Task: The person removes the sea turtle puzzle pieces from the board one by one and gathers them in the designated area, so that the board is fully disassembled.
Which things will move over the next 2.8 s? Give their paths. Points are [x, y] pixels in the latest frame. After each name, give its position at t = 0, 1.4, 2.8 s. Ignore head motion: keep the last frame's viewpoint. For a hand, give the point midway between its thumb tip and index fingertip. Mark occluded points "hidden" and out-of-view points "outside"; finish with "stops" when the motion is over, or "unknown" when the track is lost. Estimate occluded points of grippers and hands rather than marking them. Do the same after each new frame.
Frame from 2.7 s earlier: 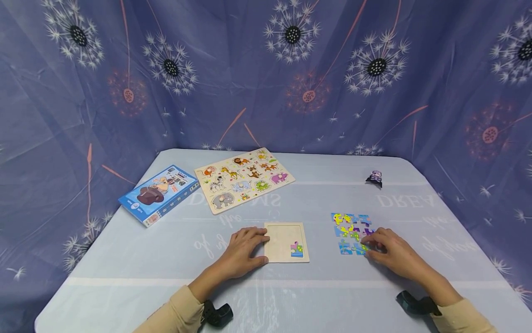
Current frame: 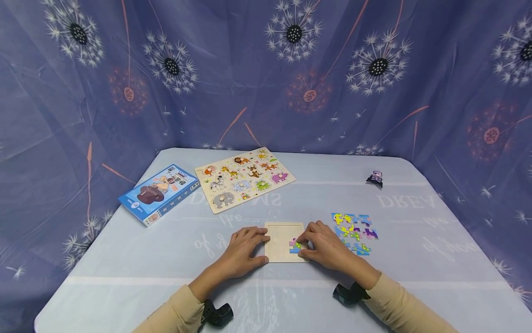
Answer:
pink, green and blue corner puzzle piece: [295, 247] [352, 239] hidden
right hand: [298, 253] [359, 247] unknown

